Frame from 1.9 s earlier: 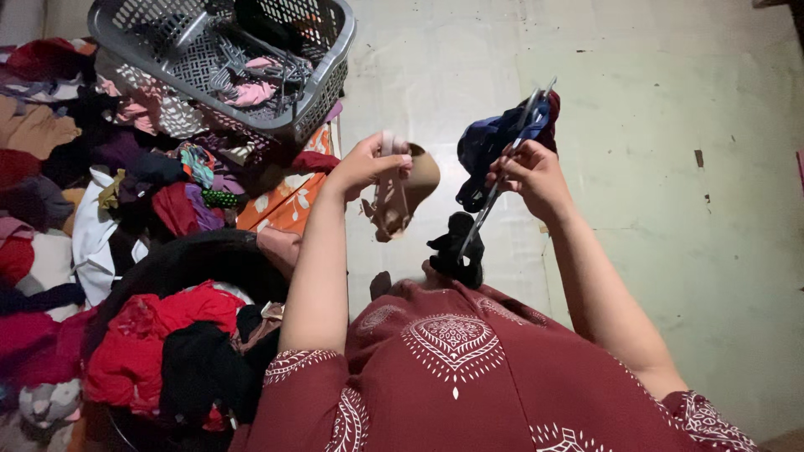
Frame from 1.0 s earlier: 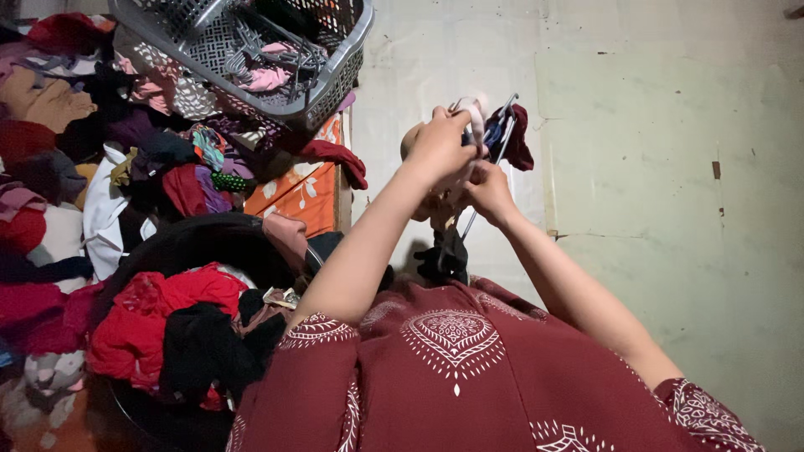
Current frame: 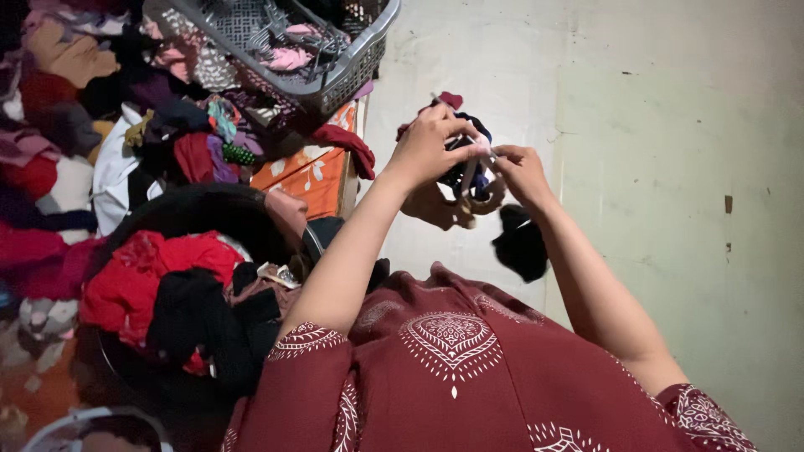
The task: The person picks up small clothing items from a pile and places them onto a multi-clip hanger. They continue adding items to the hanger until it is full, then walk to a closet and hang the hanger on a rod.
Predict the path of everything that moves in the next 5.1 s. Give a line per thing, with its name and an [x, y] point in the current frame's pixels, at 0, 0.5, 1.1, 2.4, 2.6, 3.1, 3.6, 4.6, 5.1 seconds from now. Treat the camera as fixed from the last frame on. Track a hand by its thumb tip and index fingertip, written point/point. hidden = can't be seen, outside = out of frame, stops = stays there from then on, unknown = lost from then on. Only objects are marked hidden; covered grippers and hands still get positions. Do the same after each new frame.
dark plastic hanger with dark undergarments: [484, 157] [504, 158] [497, 158] [501, 89] [482, 56] [435, 28] [405, 25] [416, 20] [425, 23]
beige bra: [459, 201] [485, 235] [500, 224] [469, 99] [455, 61] [424, 20] [404, 15] [411, 15] [414, 25]
light pink underwear: [289, 53] [289, 53] [289, 53] [289, 53] [289, 53] [289, 53] [289, 53] [306, 40] [289, 11]
maroon underwear: [446, 103] [393, 206] [433, 273] [529, 183] [498, 138] [441, 89] [407, 73] [421, 84] [432, 100]
left hand: [482, 151]/[471, 139] [492, 156]/[487, 167] [507, 152]/[501, 160] [395, 91]/[392, 81] [353, 79]/[348, 70] [326, 84]/[319, 80] [326, 91]/[324, 81] [302, 42]/[290, 39] outside
right hand: [494, 163]/[486, 157] [495, 164]/[498, 155] [501, 179]/[503, 151] [509, 69]/[514, 72] [495, 38]/[499, 43] [448, 15]/[452, 24] [420, 20]/[424, 23] [429, 15]/[434, 22] [436, 14]/[440, 25]

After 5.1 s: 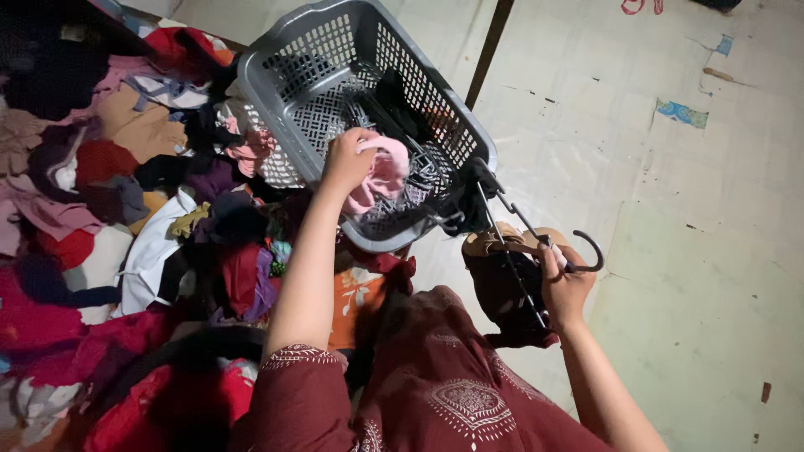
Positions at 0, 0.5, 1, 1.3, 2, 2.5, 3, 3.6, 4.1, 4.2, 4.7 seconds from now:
dark plastic hanger with dark undergarments: [528, 245] [561, 284] [634, 393] outside outside outside outside outside outside outside outside
beige bra: [515, 241] [543, 285] [597, 385] outside outside outside outside outside outside outside outside
light pink underwear: [381, 173] [408, 206] [491, 284] [516, 371] [462, 399] [413, 375] [414, 369] [445, 372] [421, 365] stops
maroon underwear: [518, 336] [552, 390] outside outside outside outside outside outside outside outside outside
left hand: [371, 146]/[371, 139] [392, 159]/[395, 154] [477, 256]/[491, 218] [530, 357]/[535, 348] [462, 387]/[455, 379] [418, 345]/[425, 350] [426, 349]/[429, 338] [467, 364]/[460, 346] [452, 349]/[449, 340] [446, 344]/[444, 334] [457, 354]/[450, 342]
right hand: [545, 246]/[544, 251] [583, 289]/[581, 287] [663, 403]/[660, 396] outside outside outside outside outside outside outside outside

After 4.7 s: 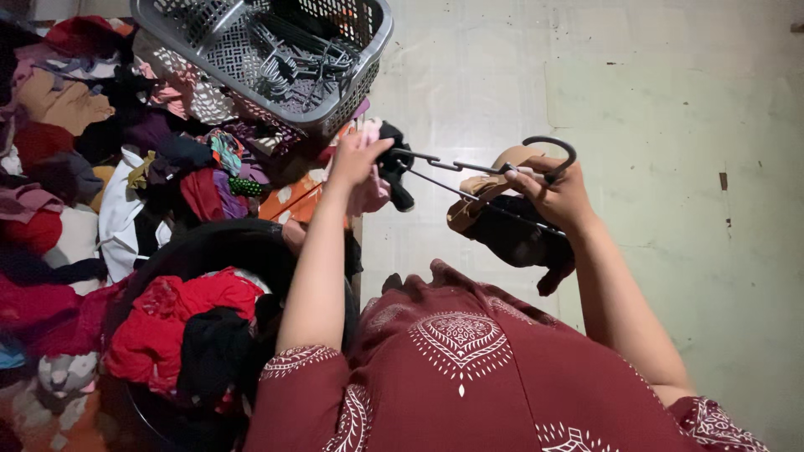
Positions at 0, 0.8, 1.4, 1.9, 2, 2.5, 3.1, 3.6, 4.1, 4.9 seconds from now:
dark plastic hanger with dark undergarments: [492, 182] [493, 181] [491, 177] [497, 178] [497, 177] [505, 175] [510, 147] [532, 122] [528, 154] [547, 157]
beige bra: [480, 193] [478, 193] [479, 186] [476, 186] [476, 185] [479, 188] [498, 140] [542, 183] [525, 220] [533, 227]
light pink underwear: [369, 176] [433, 176] [443, 185] [442, 154] [449, 147] [447, 192] [438, 122] [519, 58] [564, 116] [618, 139]
maroon underwear: [555, 272] [542, 280] [541, 277] [550, 274] [550, 273] [558, 272] [524, 263] [485, 219] [434, 224] [416, 203]
left hand: [392, 143]/[386, 142] [437, 157]/[435, 146] [452, 163]/[450, 143] [439, 166]/[446, 148] [438, 167]/[446, 150] [447, 165]/[430, 138] [467, 181]/[466, 160] [486, 228]/[489, 193] [443, 208]/[448, 197] [409, 170]/[404, 180]
right hand: [511, 174]/[515, 176] [502, 172]/[505, 172] [504, 170]/[509, 170] [504, 167]/[510, 166] [502, 168]/[508, 166] [510, 161]/[516, 164] [523, 121]/[526, 133] [551, 101]/[552, 99] [554, 139]/[559, 125] [587, 136]/[614, 126]

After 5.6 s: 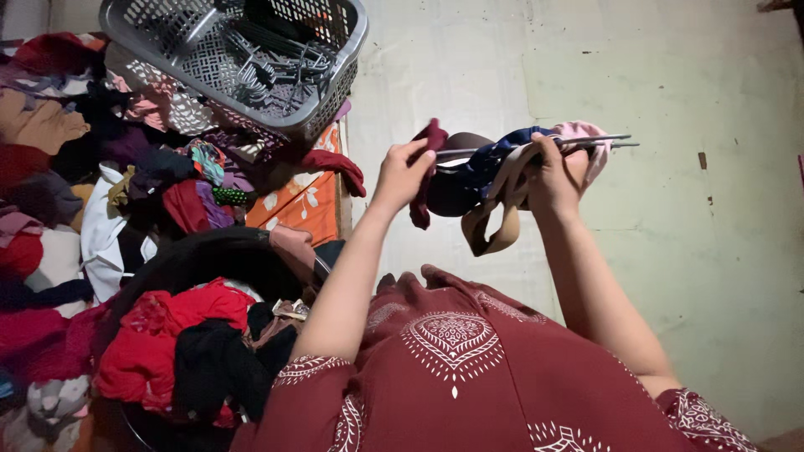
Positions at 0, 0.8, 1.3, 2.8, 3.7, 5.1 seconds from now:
dark plastic hanger with dark undergarments: [518, 148] [515, 125] [491, 135] [429, 222] [399, 207] [256, 169]
beige bra: [494, 220] [490, 202] [504, 211] [406, 231] [374, 220] [249, 153]
light pink underwear: [583, 141] [583, 126] [543, 105] [372, 213] [341, 210] [205, 168]
maroon underwear: [427, 169] [444, 139] [436, 187] [474, 304] [455, 277] [280, 209]
dark purple underwear: [144, 176] [144, 176] [144, 176] [144, 176] [144, 176] [167, 192]
left hand: [428, 152]/[425, 142] [435, 170]/[419, 144] [412, 191]/[406, 184] [365, 275]/[352, 265] [316, 268]/[296, 258] [198, 194]/[182, 196]
right hand: [539, 135]/[549, 136] [543, 109]/[560, 111] [520, 106]/[530, 109] [427, 215]/[432, 207] [390, 199]/[392, 194] [260, 165]/[265, 157]

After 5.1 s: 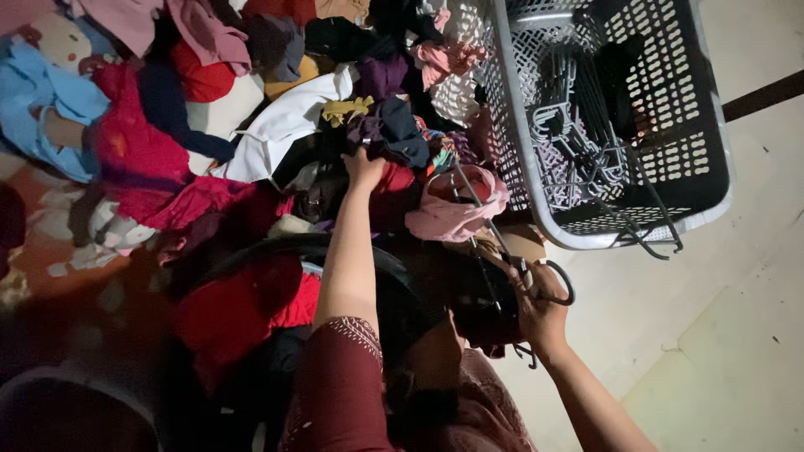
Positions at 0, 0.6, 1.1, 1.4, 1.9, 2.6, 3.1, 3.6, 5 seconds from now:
dark plastic hanger with dark undergarments: [502, 266] [579, 311] outside outside outside outside outside outside outside
beige bra: [513, 245] [586, 294] [715, 427] outside outside outside outside outside outside
light pink underwear: [456, 207] [512, 249] [674, 376] outside outside outside outside outside outside
maroon underwear: [487, 333] [551, 397] outside outside outside outside outside hidden outside
dark purple underwear: [367, 132] [408, 143] [557, 293] [715, 431] outside outside outside outside outside
left hand: [386, 155]/[370, 141] [408, 125]/[405, 120] [575, 235]/[558, 236] [737, 364]/[730, 352] outside outside outside outside [617, 405]/[628, 395]
right hand: [513, 272]/[522, 265] [587, 314]/[588, 304] outside/[774, 439] outside outside outside outside outside outside

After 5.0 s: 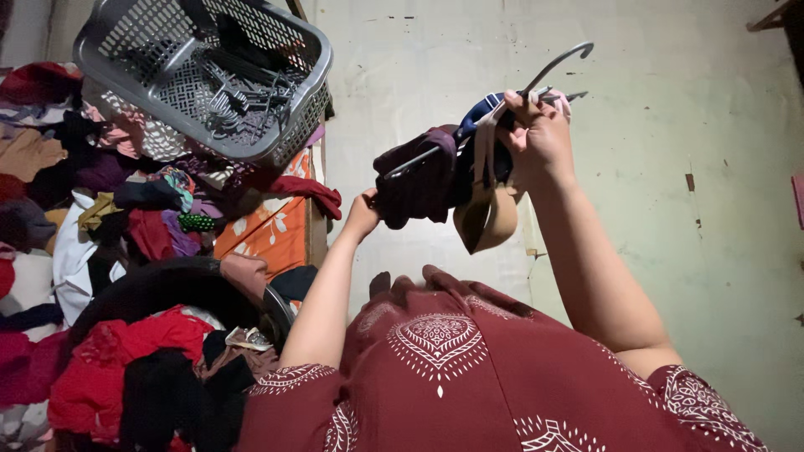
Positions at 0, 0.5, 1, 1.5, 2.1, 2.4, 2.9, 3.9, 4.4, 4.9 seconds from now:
dark plastic hanger with dark undergarments: [477, 128] [475, 136] [504, 148] [535, 151] [487, 166] [448, 170] [348, 174] [235, 172] [206, 166] [204, 165]
beige bra: [487, 213] [491, 211] [533, 194] [566, 205] [490, 150] [423, 179] [327, 185] [208, 164] [190, 160] [187, 157]
light pink underwear: [555, 105] [518, 98] [488, 99] [538, 103] [440, 137] [377, 176] [281, 195] [173, 169] [165, 162] [167, 159]
maroon underwear: [446, 169] [473, 202] [500, 234] [530, 233] hidden hidden hidden hidden hidden hidden
dark purple underwear: [415, 180] [421, 201] [465, 223] [494, 232] [501, 260] [507, 234] [410, 229] [267, 213] [221, 206] [218, 201]
left hand: [386, 205]/[388, 195] [426, 179]/[424, 158] [476, 191]/[472, 185] [490, 200]/[489, 195] [431, 211]/[422, 198] [379, 221]/[366, 206] [276, 221]/[257, 210] [186, 185]/[161, 178] [187, 165]/[164, 159] [166, 148]/[163, 155]
right hand: [515, 95]/[521, 99] [493, 117]/[498, 113] [518, 124]/[520, 116] [546, 129]/[548, 122] [490, 144]/[484, 141] [444, 153]/[442, 151] [342, 155]/[348, 153] [224, 160]/[237, 163] [203, 162]/[215, 162] [200, 161]/[213, 158]

